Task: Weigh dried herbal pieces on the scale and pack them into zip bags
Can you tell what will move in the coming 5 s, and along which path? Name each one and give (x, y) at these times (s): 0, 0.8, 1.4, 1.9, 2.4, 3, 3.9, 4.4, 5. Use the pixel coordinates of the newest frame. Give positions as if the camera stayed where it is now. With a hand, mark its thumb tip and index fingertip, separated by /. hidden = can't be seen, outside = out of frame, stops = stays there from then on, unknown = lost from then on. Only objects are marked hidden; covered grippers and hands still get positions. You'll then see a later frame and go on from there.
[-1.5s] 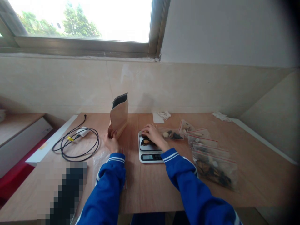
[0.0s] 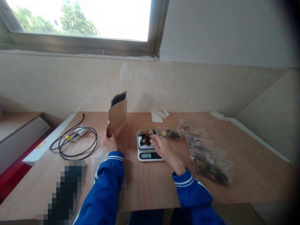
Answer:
brown paper pouch with red label: (118, 115) (117, 114) (120, 114) (120, 113) (120, 113) (135, 121) (146, 139) (140, 132) (137, 125)
left hand: (114, 129)/(112, 131) (114, 129)/(112, 132) (116, 129)/(113, 131) (115, 129)/(113, 130) (115, 129)/(113, 131) (119, 132)/(118, 126) stops
right hand: (151, 142)/(149, 138) (159, 134)/(162, 132) (158, 135)/(157, 135) (154, 132)/(153, 132) (154, 132)/(153, 133) (156, 123)/(151, 120) unknown

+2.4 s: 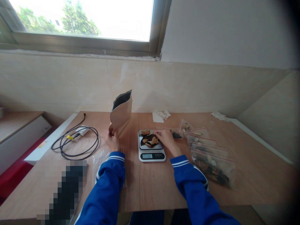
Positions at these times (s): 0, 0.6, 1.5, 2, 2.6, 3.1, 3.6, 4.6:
brown paper pouch with red label: (121, 113) (137, 121) (148, 139) (141, 133) (139, 125) (134, 121) (133, 120) (125, 116)
dark dried peel piece: hidden hidden hidden hidden (161, 125) (165, 140) (174, 141) (172, 146)
left hand: (117, 129)/(115, 131) (120, 132)/(119, 126) (122, 134)/(122, 127) (122, 132)/(122, 126) (120, 133)/(121, 126) (121, 134)/(120, 127) (122, 133)/(120, 128) (125, 130)/(116, 122)
right hand: (155, 132)/(154, 133) (158, 124)/(153, 121) unknown

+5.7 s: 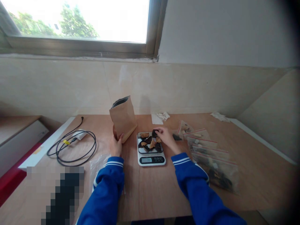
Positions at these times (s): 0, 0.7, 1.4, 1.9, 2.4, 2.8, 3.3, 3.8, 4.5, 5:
brown paper pouch with red label: (123, 119) (123, 118) (124, 118) (123, 118) (123, 118) (124, 118) (135, 126) (135, 128) (135, 127) (134, 121)
left hand: (123, 134)/(119, 131) (123, 134)/(119, 132) (123, 134)/(118, 131) (123, 134)/(119, 132) (123, 134)/(118, 132) (122, 135)/(114, 128) (124, 138)/(123, 132) (125, 140)/(124, 132) (122, 140)/(120, 129) (113, 157)/(111, 156)
right hand: (156, 131)/(154, 129) (162, 129)/(164, 126) (167, 133)/(163, 131) (163, 134)/(157, 129) (163, 136)/(161, 136) (168, 142)/(166, 141) (150, 112)/(147, 111) (152, 113)/(149, 115) (152, 119)/(147, 115) (162, 155)/(157, 155)

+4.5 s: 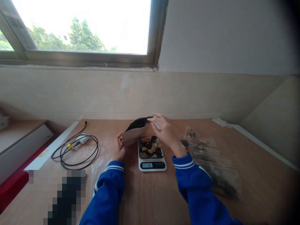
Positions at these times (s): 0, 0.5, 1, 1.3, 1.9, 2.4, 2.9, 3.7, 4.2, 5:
clear zip bag with red seal: (98, 171) (98, 171) (105, 178) (116, 170) (131, 146) (127, 150) (130, 148) (132, 149) (131, 152) (129, 148)
bunch of dried herbal pieces: (150, 147) (150, 147) (150, 147) (150, 147) (150, 147) (148, 146) (149, 146) (147, 146) (141, 142) (145, 147)
left hand: (124, 144)/(122, 134) (115, 160)/(113, 159) (118, 174)/(116, 172) (125, 167)/(125, 163) (125, 147)/(127, 147) (117, 147)/(121, 144) (120, 147)/(123, 142) (122, 147)/(126, 142) (123, 148)/(127, 142) (117, 148)/(122, 142)
right hand: (153, 124)/(148, 121) (163, 160)/(157, 160) (150, 180)/(143, 182) (137, 175)/(133, 171) (160, 152)/(155, 151) (154, 145)/(158, 139) (157, 142)/(158, 143) (148, 135)/(152, 135) (134, 136)/(135, 136) (147, 145)/(144, 141)

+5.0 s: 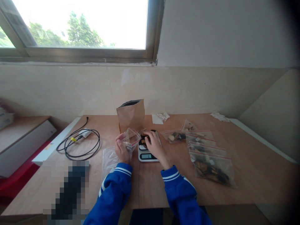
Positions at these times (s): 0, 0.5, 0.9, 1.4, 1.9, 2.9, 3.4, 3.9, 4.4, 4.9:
bunch of dried herbal pieces: (144, 139) (145, 140) (145, 139) (139, 135) (136, 137) (132, 141) stops
dark dried peel piece: (153, 131) (153, 131) (153, 131) (153, 131) (153, 131) (153, 131) (153, 131) (153, 131) (152, 134) (144, 126)
right hand: (146, 137)/(143, 134) (143, 144)/(142, 139) (143, 140)/(142, 136) (137, 131)/(136, 126) (137, 136)/(134, 130) (143, 135)/(141, 136) (133, 129)/(130, 127) (134, 134)/(128, 134) (151, 136)/(149, 134) (146, 126)/(145, 124)

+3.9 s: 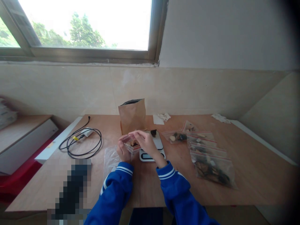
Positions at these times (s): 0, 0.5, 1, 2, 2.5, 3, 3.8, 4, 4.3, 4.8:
clear zip bag with red seal: (132, 142) (132, 142) (133, 142) (145, 148) (158, 151) (158, 156) stops
bunch of dried herbal pieces: (134, 141) (134, 142) (135, 142) (147, 153) (159, 153) (158, 158) stops
dark dried peel piece: (153, 133) (153, 134) (145, 126) hidden hidden hidden hidden hidden hidden hidden
right hand: (135, 134)/(130, 134) (152, 136)/(150, 134) (148, 127)/(146, 125) (154, 146)/(147, 144) (169, 145)/(161, 140) (174, 146)/(168, 152) (175, 149)/(171, 147) stops

